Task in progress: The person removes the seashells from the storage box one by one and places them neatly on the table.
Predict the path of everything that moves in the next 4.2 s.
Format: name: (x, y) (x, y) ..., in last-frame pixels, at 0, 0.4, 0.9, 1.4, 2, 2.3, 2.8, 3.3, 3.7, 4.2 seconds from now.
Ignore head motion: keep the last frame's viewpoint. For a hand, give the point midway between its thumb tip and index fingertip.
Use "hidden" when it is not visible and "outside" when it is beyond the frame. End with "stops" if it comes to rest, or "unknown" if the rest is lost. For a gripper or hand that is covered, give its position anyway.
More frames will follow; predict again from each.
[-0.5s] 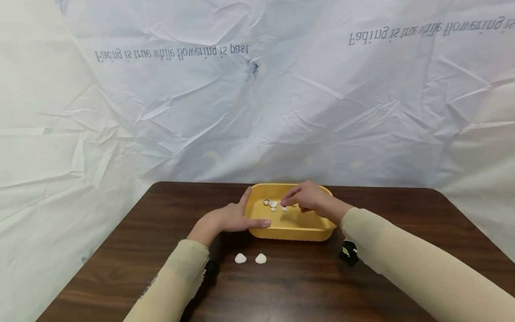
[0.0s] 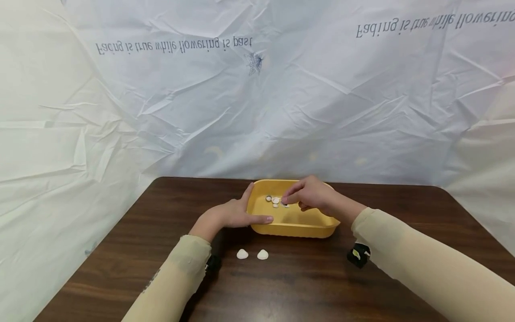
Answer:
small white seashell: hidden (278, 212) (279, 222) (272, 248) (274, 254) (265, 265) hidden hidden hidden (262, 297)
right hand: (285, 203) (281, 214) (280, 225) (272, 252) (275, 257) (275, 258) (258, 282) unknown

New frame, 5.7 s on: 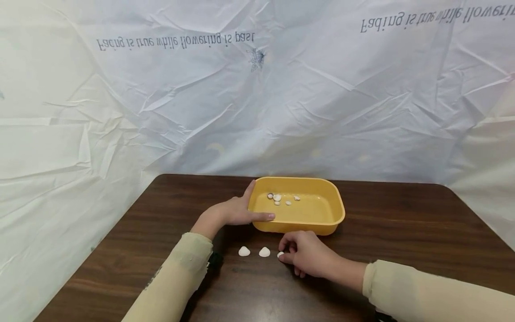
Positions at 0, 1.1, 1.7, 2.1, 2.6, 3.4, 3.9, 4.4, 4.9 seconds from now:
right hand: (280, 260) (283, 260) (280, 256) (284, 205) (297, 196) (297, 201) (297, 200) (301, 201) (301, 199)

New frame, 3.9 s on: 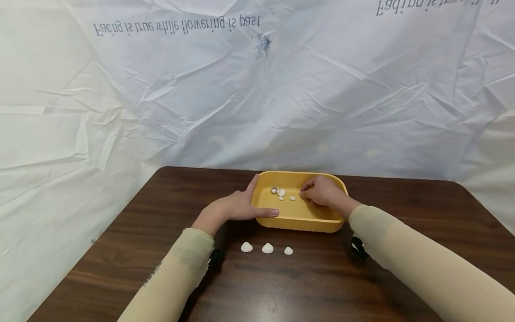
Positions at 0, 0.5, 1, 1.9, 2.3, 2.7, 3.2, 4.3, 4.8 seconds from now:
small white seashell: (302, 192) (304, 191) (305, 199) (306, 220) (305, 254) (306, 252) (307, 252) stops
right hand: (302, 196) (307, 197) (307, 195) (311, 226) (309, 260) (310, 258) (313, 260) (308, 257) (309, 209)

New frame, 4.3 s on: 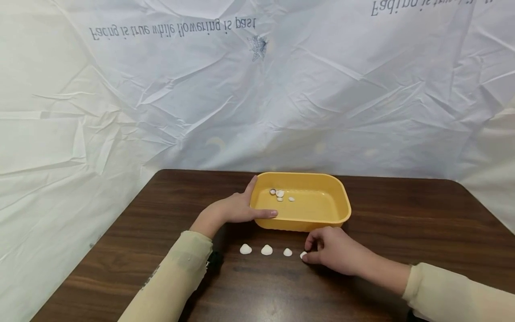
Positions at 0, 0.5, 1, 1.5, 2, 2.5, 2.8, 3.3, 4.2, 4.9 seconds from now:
small white seashell: (291, 199) (291, 199) (291, 199) (291, 199) (291, 199) (291, 199) (291, 199) (306, 197) (303, 201) (295, 205)
larger pinkish-white seashell: (280, 193) (280, 193) (280, 193) (280, 193) (280, 193) (288, 195) (294, 195) stops
right hand: (306, 258) (307, 209) (288, 215) (266, 209) (287, 191) (291, 195) (302, 191) (306, 200) (306, 206) (297, 207)

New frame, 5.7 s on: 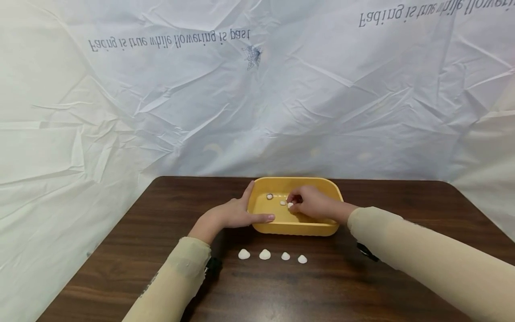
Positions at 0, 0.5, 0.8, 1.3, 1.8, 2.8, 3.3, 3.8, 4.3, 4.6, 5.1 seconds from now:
small white seashell: (291, 205) (300, 193) (307, 216) (316, 257) stops
right hand: (292, 208) (301, 197) (308, 220) (315, 261) (316, 265) (302, 239) (288, 200) (283, 203) stops

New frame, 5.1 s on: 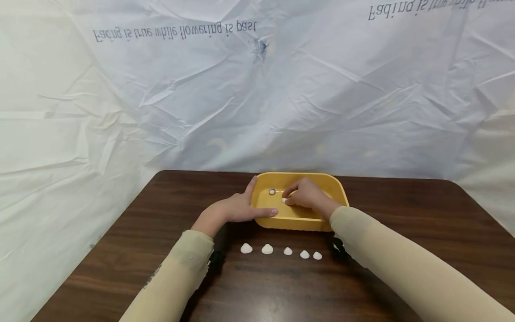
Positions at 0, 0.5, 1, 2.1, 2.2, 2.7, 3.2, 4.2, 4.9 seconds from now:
small white seashell: (284, 199) (282, 201) (279, 202) (274, 205) (274, 205) (275, 206) (298, 192) (335, 254) (331, 256)
right hand: (286, 201) (284, 203) (281, 205) (275, 207) (274, 208) (274, 210) (300, 197) (337, 260) (332, 260)

